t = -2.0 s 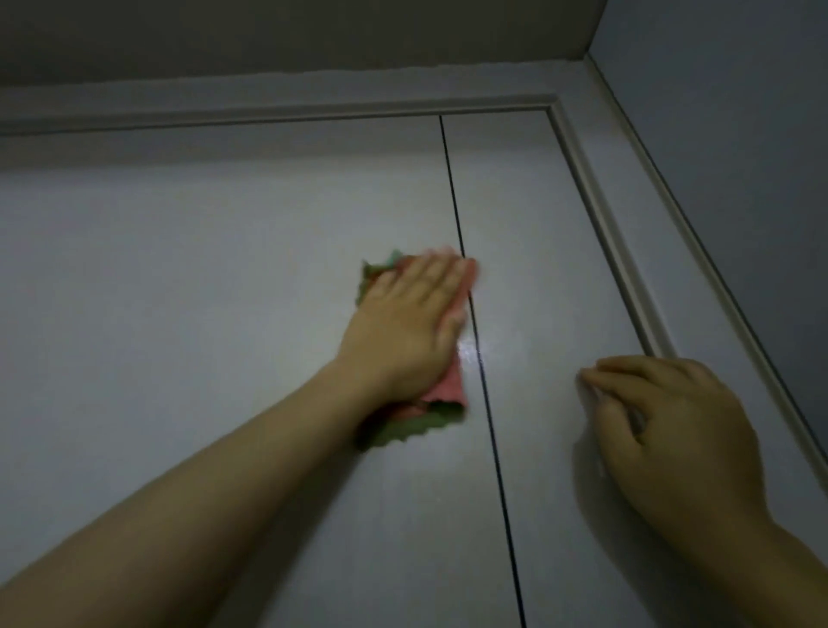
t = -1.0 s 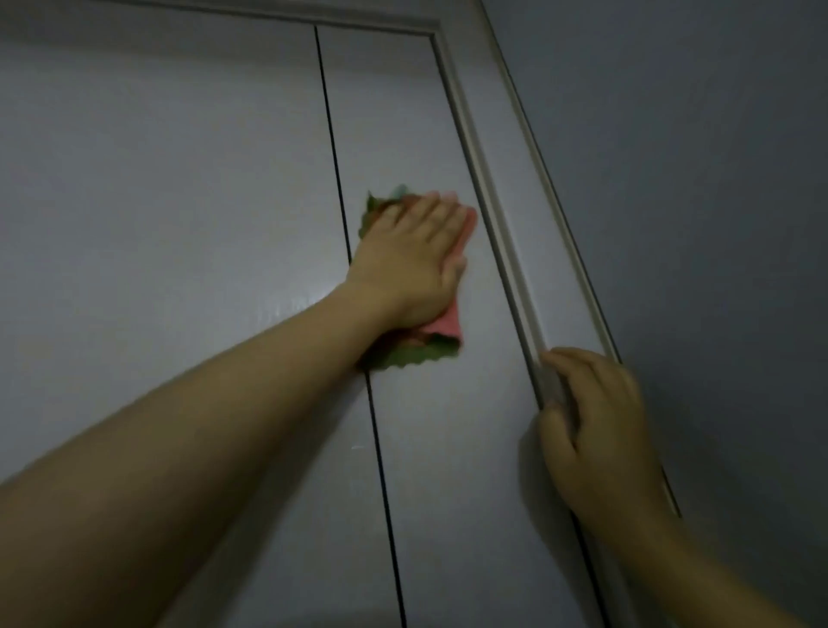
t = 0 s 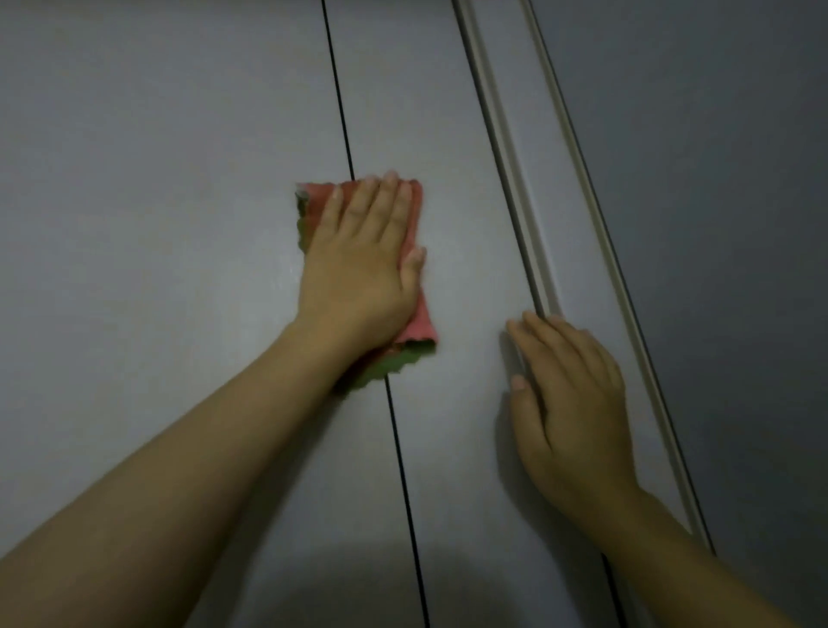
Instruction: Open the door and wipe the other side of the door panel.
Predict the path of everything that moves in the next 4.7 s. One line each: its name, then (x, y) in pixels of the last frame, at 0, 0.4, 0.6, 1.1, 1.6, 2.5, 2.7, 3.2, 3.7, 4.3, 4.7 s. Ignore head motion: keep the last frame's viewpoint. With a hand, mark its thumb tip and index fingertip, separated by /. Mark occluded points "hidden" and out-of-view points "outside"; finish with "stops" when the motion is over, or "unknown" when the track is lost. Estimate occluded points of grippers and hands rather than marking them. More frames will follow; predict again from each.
pink and green cleaning cloth: (367, 281) (297, 293) (376, 429) (262, 419) (113, 418) outside outside outside outside outside outside
left hand: (417, 244)/(402, 186) (345, 254)/(328, 193) (423, 396)/(424, 323) (311, 378)/(310, 306) (180, 372)/(167, 300) outside outside outside outside outside outside
right hand: (523, 372)/(515, 320) (513, 381)/(503, 335) (505, 392)/(494, 345) (413, 401)/(404, 348) (396, 409)/(403, 356) (1, 533)/(42, 451) outside outside outside outside outside

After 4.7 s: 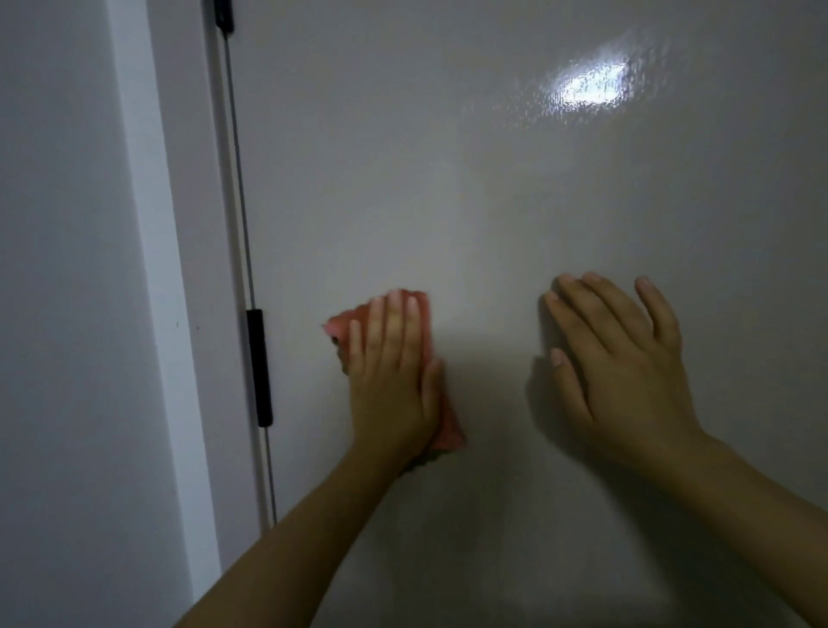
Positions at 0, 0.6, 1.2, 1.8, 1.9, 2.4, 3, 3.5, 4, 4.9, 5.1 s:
pink and green cleaning cloth: (396, 378) (486, 338) (651, 310) (710, 352) (769, 310) outside outside outside outside outside outside
left hand: (418, 344)/(390, 294) (531, 321)/(525, 260) (725, 285)/(715, 218) (543, 269)/(526, 211) (558, 275)/(529, 212) (593, 281)/(532, 212) (809, 334)/(778, 255) outside outside outside outside
right hand: (559, 340)/(559, 290) (644, 371)/(643, 320) (780, 371)/(779, 312) (635, 347)/(633, 285) (706, 292)/(724, 224) (804, 233)/outside outside outside outside outside outside

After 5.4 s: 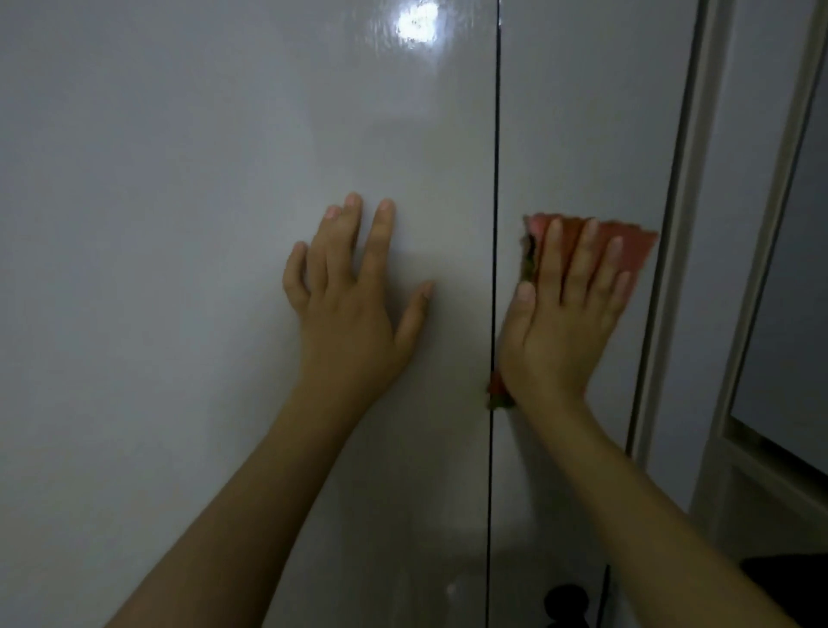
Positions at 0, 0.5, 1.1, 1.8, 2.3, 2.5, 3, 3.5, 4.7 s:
pink and green cleaning cloth: (569, 308) (484, 307) (419, 397) (418, 325) (356, 359) (300, 431) (214, 409) (209, 388) (14, 430)
left hand: (425, 277)/(375, 203) (301, 315)/(264, 257) (302, 327)/(265, 261) (236, 379)/(186, 318) (196, 382)/(170, 325) (171, 382)/(147, 324) (63, 387)/(28, 332) (65, 395)/(37, 330) outside
right hand: (534, 280)/(569, 224) (447, 281)/(480, 224) (379, 390)/(362, 343) (372, 303)/(382, 243) (316, 343)/(324, 283) (268, 428)/(236, 385) (196, 410)/(159, 363) (199, 376)/(179, 321) outside

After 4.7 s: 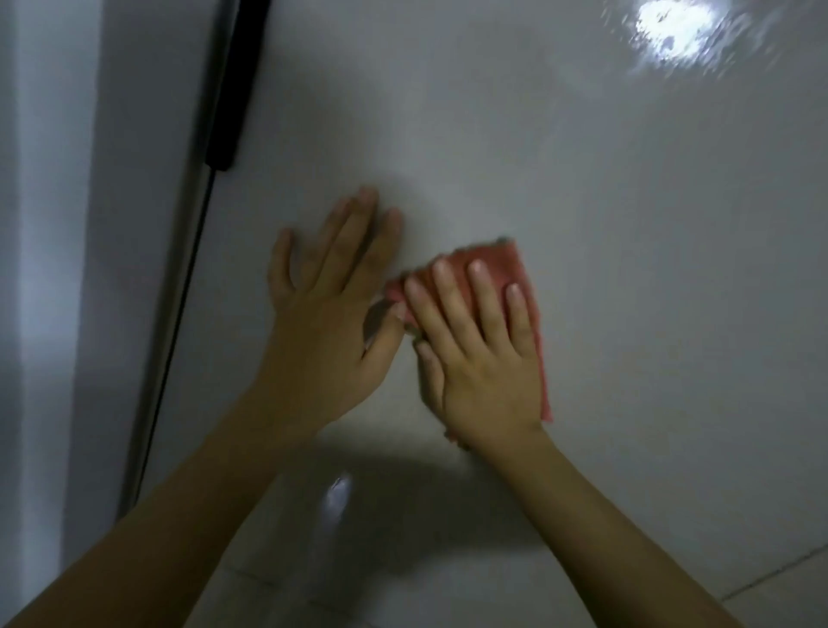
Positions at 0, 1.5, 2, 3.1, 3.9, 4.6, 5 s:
pink and green cleaning cloth: (476, 337) (394, 318) (446, 355) (505, 401) (672, 454) (642, 500) (722, 533)
left hand: (400, 297)/(384, 209) (194, 275)/(152, 210) (216, 291)/(151, 226) (440, 335)/(325, 255) (517, 383)/(430, 294) (530, 391)/(448, 313) (645, 453)/(614, 381)
right hand: (433, 323)/(431, 265) (347, 325)/(331, 266) (396, 341)/(408, 289) (474, 372)/(516, 330) (663, 427)/(712, 413) (593, 475)/(628, 441) (665, 500)/(710, 471)

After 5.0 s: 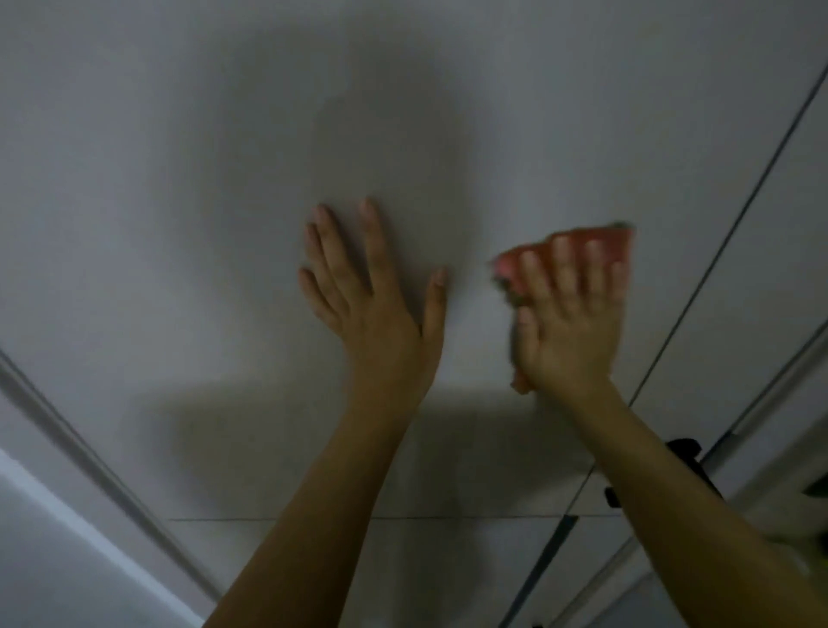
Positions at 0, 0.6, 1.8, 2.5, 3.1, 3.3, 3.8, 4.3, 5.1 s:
pink and green cleaning cloth: (565, 304) (728, 286) (749, 361) (637, 420) (661, 413) (659, 402) (643, 383) (591, 380) (548, 408)
left hand: (437, 265)/(355, 208) (554, 270)/(469, 215) (622, 302)/(565, 236) (632, 311)/(559, 244) (646, 335)/(607, 266) (639, 333)/(606, 267) (586, 347)/(576, 288) (464, 368)/(451, 311) (440, 407)/(428, 344)
right hand: (515, 301)/(520, 249) (728, 260)/(773, 230) (763, 337)/(798, 314) (670, 398)/(689, 399) (678, 388)/(712, 391) (657, 380)/(695, 355) (646, 365)/(681, 347) (590, 355)/(634, 329) (525, 390)/(560, 359)

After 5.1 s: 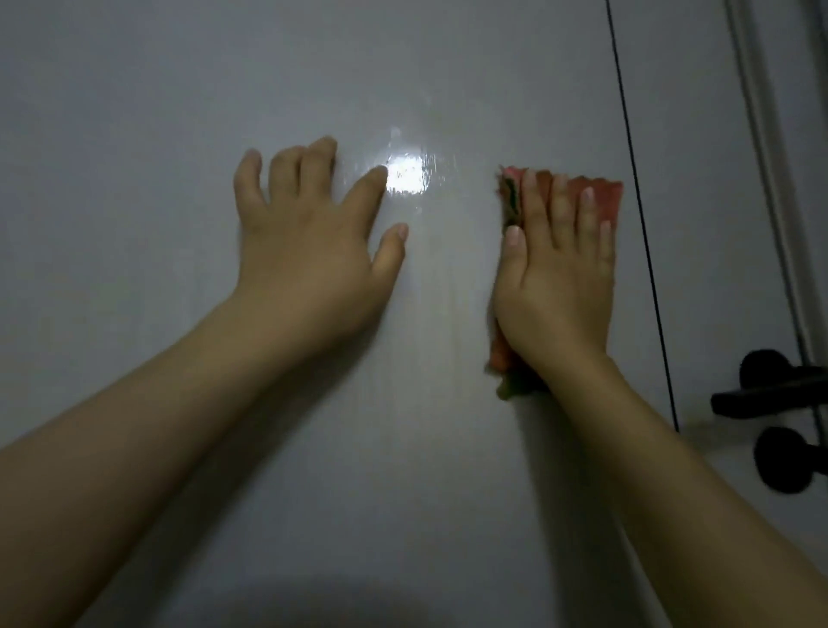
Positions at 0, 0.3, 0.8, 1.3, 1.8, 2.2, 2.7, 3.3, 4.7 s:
pink and green cleaning cloth: (555, 277) (530, 247) (436, 183) (231, 255) (252, 273) (157, 302) outside outside outside
left hand: (398, 219)/(373, 161) (355, 239)/(356, 179) (218, 218)/(221, 159) (52, 234)/(52, 163) (17, 265)/(45, 167) outside outside outside outside
right hand: (513, 230)/(535, 169) (490, 201)/(504, 137) (385, 135)/(389, 72) (148, 231)/(122, 166) (172, 252)/(142, 184) (51, 290)/(26, 219) outside outside (40, 415)/(86, 353)

